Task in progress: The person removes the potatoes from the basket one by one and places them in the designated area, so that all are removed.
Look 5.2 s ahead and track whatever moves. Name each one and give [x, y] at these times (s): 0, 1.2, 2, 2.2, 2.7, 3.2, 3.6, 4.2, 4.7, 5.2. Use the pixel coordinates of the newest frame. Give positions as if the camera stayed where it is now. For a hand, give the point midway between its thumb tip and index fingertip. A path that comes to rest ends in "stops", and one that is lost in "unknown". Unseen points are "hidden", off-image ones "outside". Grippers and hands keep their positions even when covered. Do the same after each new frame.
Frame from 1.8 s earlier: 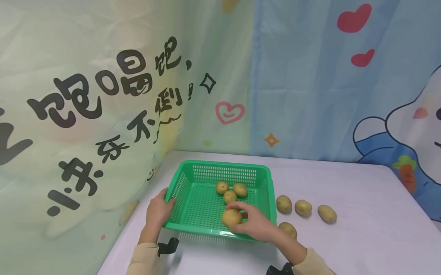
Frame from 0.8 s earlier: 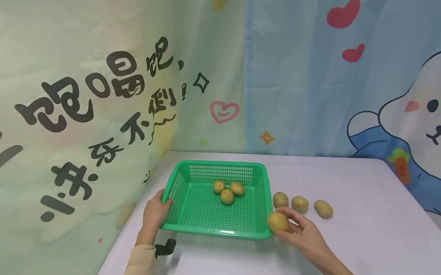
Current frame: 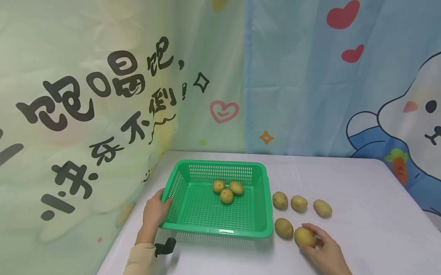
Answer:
yellow potato: [305, 237] [303, 225] stops
yellow potato: [236, 188] [236, 188] [236, 188] [236, 188] [236, 188] [236, 188] [236, 189] [236, 192] [235, 183] [239, 178]
right hand: [304, 232] [312, 220] [254, 182] [248, 179] [238, 174] [236, 178] [239, 186] [240, 191] [236, 183] [241, 177]

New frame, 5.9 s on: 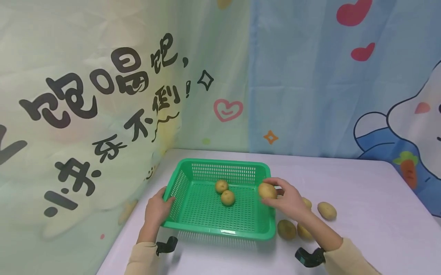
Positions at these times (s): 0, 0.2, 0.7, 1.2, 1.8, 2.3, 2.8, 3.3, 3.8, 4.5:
yellow potato: [267, 191] [281, 199] [308, 225] [332, 238] [335, 237] stops
right hand: [267, 188] [280, 195] [308, 219] [329, 229] [333, 229] [334, 230] [345, 226] [301, 212] [271, 195] [243, 172]

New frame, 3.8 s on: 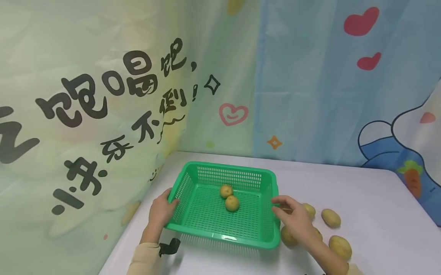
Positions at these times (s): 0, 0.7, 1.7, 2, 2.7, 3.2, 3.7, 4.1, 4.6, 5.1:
yellow potato: [232, 203] [232, 203] [232, 203] [232, 203] [235, 209] [234, 202] [233, 194] [237, 188] [248, 193] [274, 206]
right hand: [276, 200] [248, 176] [236, 194] [236, 199] [235, 209] [235, 202] [233, 193] [236, 186] [246, 190] [271, 200]

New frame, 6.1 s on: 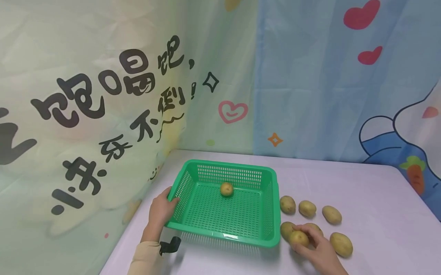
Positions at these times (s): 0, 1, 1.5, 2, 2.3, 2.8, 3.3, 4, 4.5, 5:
yellow potato: [298, 240] [296, 262] [299, 264] [295, 263] stops
right hand: [295, 231] [290, 254] [292, 253] [301, 237] [290, 224] [269, 201] [244, 187] [236, 180] [233, 181] [228, 190]

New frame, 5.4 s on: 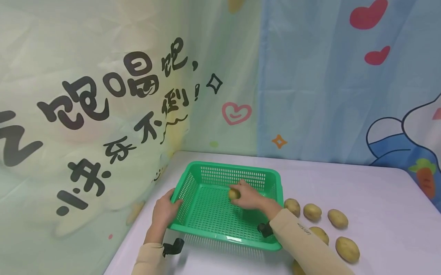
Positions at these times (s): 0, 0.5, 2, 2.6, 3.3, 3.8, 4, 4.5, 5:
yellow potato: [234, 195] [238, 195] [232, 198] [237, 201] [255, 217] [293, 233] [306, 252] [331, 274] [332, 274]
right hand: [235, 192] [240, 194] [232, 196] [236, 200] [256, 213] [293, 227] [305, 244] [328, 265] [326, 264]

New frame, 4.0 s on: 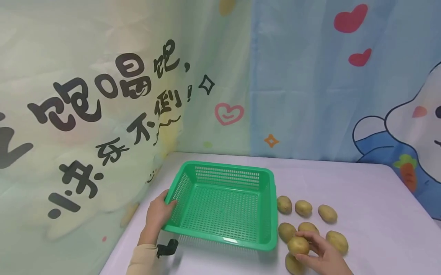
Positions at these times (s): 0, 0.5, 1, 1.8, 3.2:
yellow potato: [298, 246] [322, 267] [323, 266] [324, 265] [324, 261]
right hand: [297, 239] [319, 258] [317, 257] [319, 254] [321, 251]

